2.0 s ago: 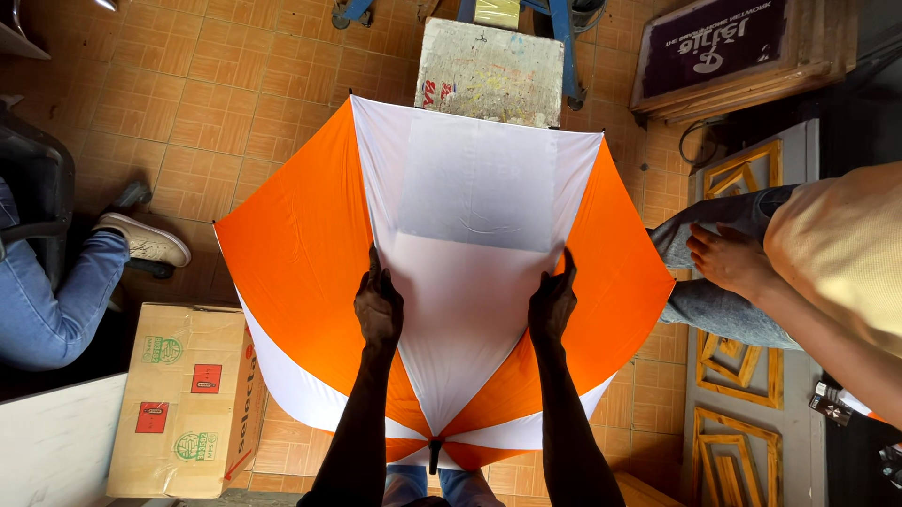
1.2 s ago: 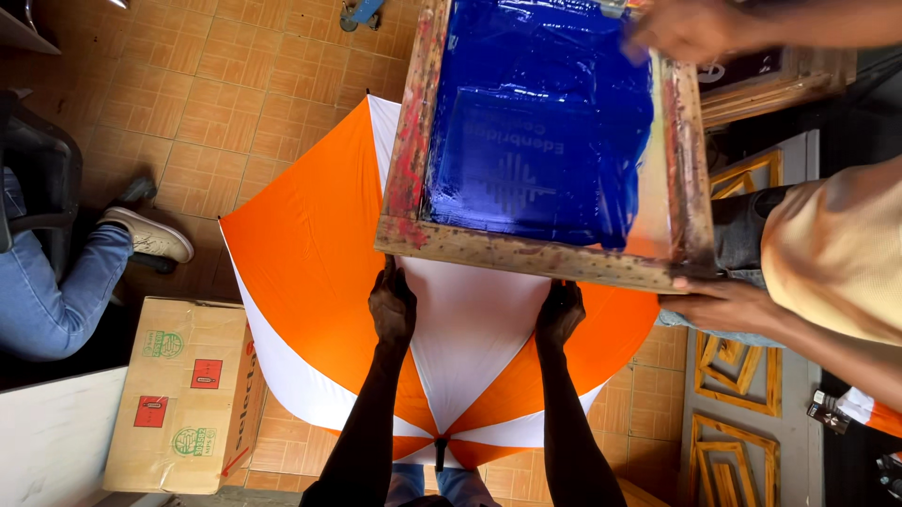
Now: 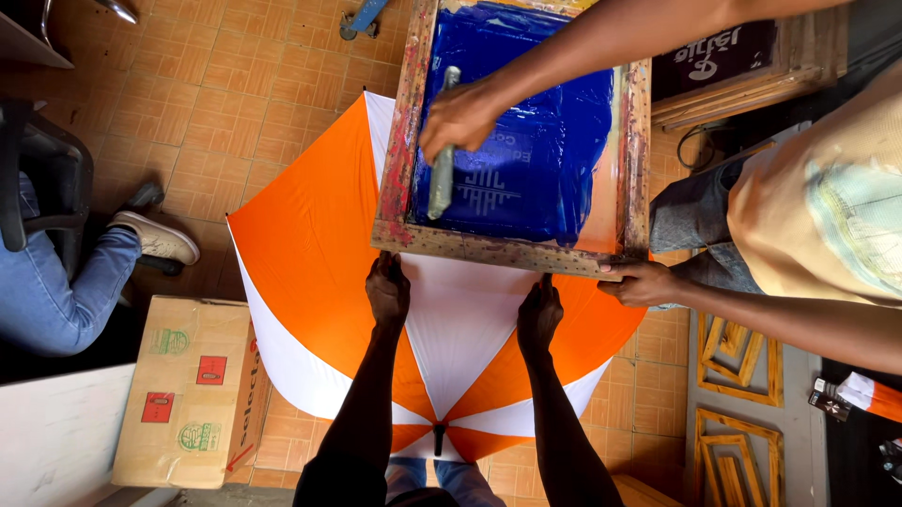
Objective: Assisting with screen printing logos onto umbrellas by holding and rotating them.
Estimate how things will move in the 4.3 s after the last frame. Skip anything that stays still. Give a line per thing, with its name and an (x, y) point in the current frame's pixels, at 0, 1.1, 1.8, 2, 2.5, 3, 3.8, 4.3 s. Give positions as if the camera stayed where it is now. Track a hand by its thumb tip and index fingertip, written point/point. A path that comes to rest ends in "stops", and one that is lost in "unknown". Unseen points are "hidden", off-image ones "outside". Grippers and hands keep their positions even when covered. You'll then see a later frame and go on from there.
orange and white umbrella: (445, 286) (443, 287) (444, 286) (444, 287) (442, 286) (444, 283) (456, 278) (466, 275)
left hand: (393, 257)/(391, 248) (391, 256)/(388, 246) (392, 256)/(389, 251) (391, 255)/(388, 248) (389, 256)/(385, 251) (387, 256)/(376, 238) (375, 261)/(365, 235) (371, 262)/(364, 238)

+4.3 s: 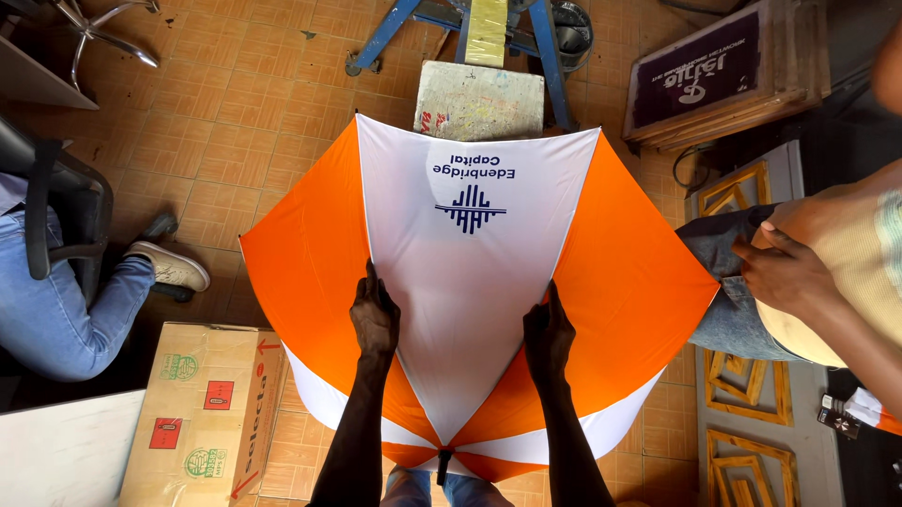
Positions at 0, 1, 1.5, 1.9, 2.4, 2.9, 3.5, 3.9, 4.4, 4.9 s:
orange and white umbrella: (468, 293) (451, 288) (418, 261) (385, 268) (449, 278) (496, 302) (456, 292) (425, 277) (441, 255) (463, 299)
left hand: (378, 283)/(371, 260) (488, 352)/(474, 317) (458, 313)/(461, 280) (453, 324)/(450, 294) (398, 348)/(396, 317) (354, 322)/(332, 288) (464, 332)/(467, 308) (439, 317)/(440, 295) (390, 306)/(380, 261) (398, 315)/(385, 286)
right hand: (539, 309)/(554, 281) (482, 302)/(499, 267) (570, 342)/(607, 352) (562, 316)/(562, 313) (571, 346)/(593, 313) (496, 325)/(515, 290) (468, 321)/(478, 287) (577, 329)/(597, 336) (583, 307)/(604, 283) (558, 305)/(575, 278)

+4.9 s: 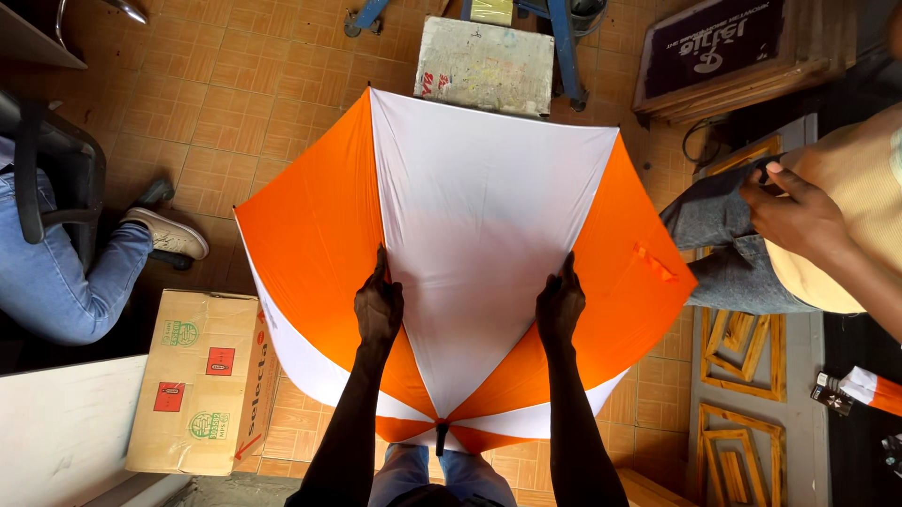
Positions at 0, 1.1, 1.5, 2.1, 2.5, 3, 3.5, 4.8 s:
orange and white umbrella: (459, 270) (443, 261) (442, 261) (442, 261) (439, 264) (440, 270) stops
left hand: (394, 286)/(380, 256) (384, 273)/(373, 249) (383, 276)/(369, 246) (390, 278)/(372, 239) stops
right hand: (556, 279)/(575, 251) (539, 265)/(551, 234) (538, 262)/(552, 229) (536, 263)/(545, 238) (535, 267)/(551, 242) (530, 280)/(539, 265) stops

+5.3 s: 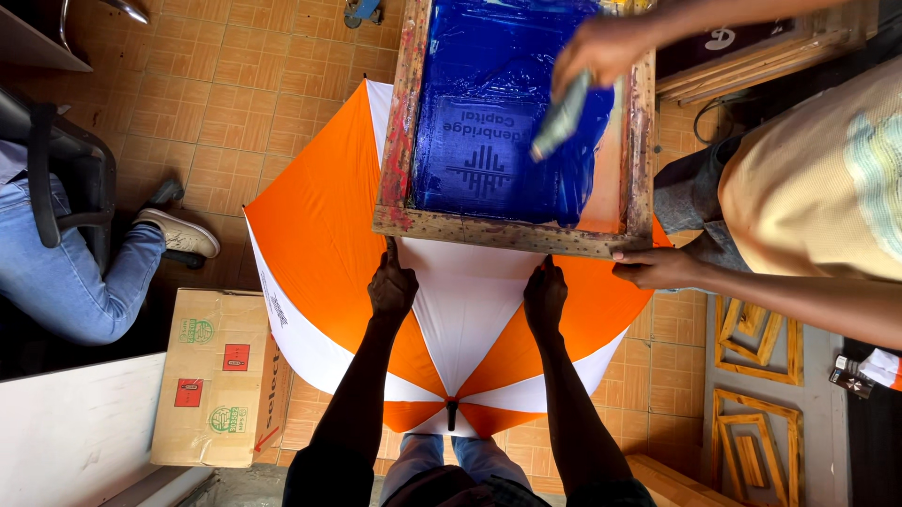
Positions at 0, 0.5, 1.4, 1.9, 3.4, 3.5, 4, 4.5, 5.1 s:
orange and white umbrella: (455, 263) (456, 260) (457, 250) (474, 246) (450, 231) (443, 227) (457, 218) (495, 242) (455, 234)
left hand: (403, 274)/(388, 237) (401, 274)/(382, 232) (385, 238)/(374, 217) (374, 238)/(366, 215) (458, 274)/(457, 248) (456, 274)/(454, 251) (375, 271)/(364, 253) (409, 291)/(382, 265) (420, 271)/(416, 237)
right hand: (542, 269)/(548, 256) (539, 267)/(549, 252) (551, 251)/(564, 223) (556, 249)/(571, 221) (594, 315)/(633, 316) (590, 316)/(595, 329) (560, 295)/(558, 305) (474, 265)/(477, 279) (560, 289)/(601, 293)

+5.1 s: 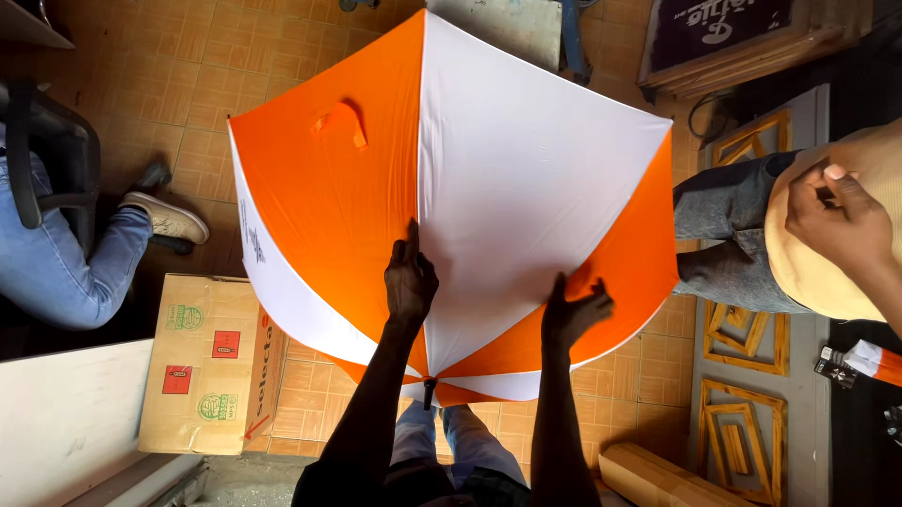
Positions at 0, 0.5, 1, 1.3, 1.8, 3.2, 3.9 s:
orange and white umbrella: (454, 218) (432, 217) (457, 221) (440, 244) stops
left hand: (418, 255)/(415, 220) (393, 263)/(373, 216) (392, 262)/(373, 217) (392, 268)/(374, 224) (392, 265)/(374, 220) (397, 261)/(386, 226) (400, 260)/(390, 228)
right hand: (559, 276)/(599, 280) (542, 282)/(572, 246) (543, 272)/(567, 227) (532, 266)/(553, 224) (530, 270)/(553, 228) (529, 272)/(549, 230) (530, 271)/(551, 241)

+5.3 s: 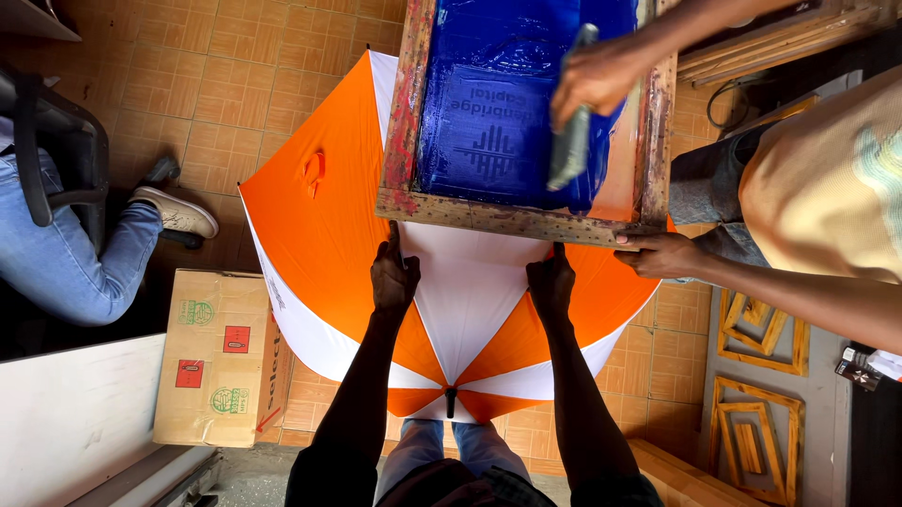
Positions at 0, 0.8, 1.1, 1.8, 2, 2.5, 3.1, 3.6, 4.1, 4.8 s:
orange and white umbrella: (457, 245) (456, 245) (456, 245) (457, 246) (456, 246) (462, 244) (490, 246) (491, 241) (494, 235) (459, 232)
left hand: (407, 259)/(397, 229) (405, 259)/(394, 225) (406, 259)/(390, 220) (406, 259)/(388, 217) (405, 259)/(390, 219) (401, 263)/(379, 216) (387, 258)/(366, 214) (381, 252)/(366, 217) (387, 264)/(373, 231) (459, 262)/(461, 212)
right hand: (540, 266)/(562, 237) (539, 267)/(561, 236) (539, 265)/(560, 234) (541, 268)/(564, 226) (540, 269)/(567, 227) (543, 273)/(570, 231) (545, 277)/(572, 231) (539, 281)/(569, 235) (512, 269)/(543, 224) (530, 279)/(565, 256)

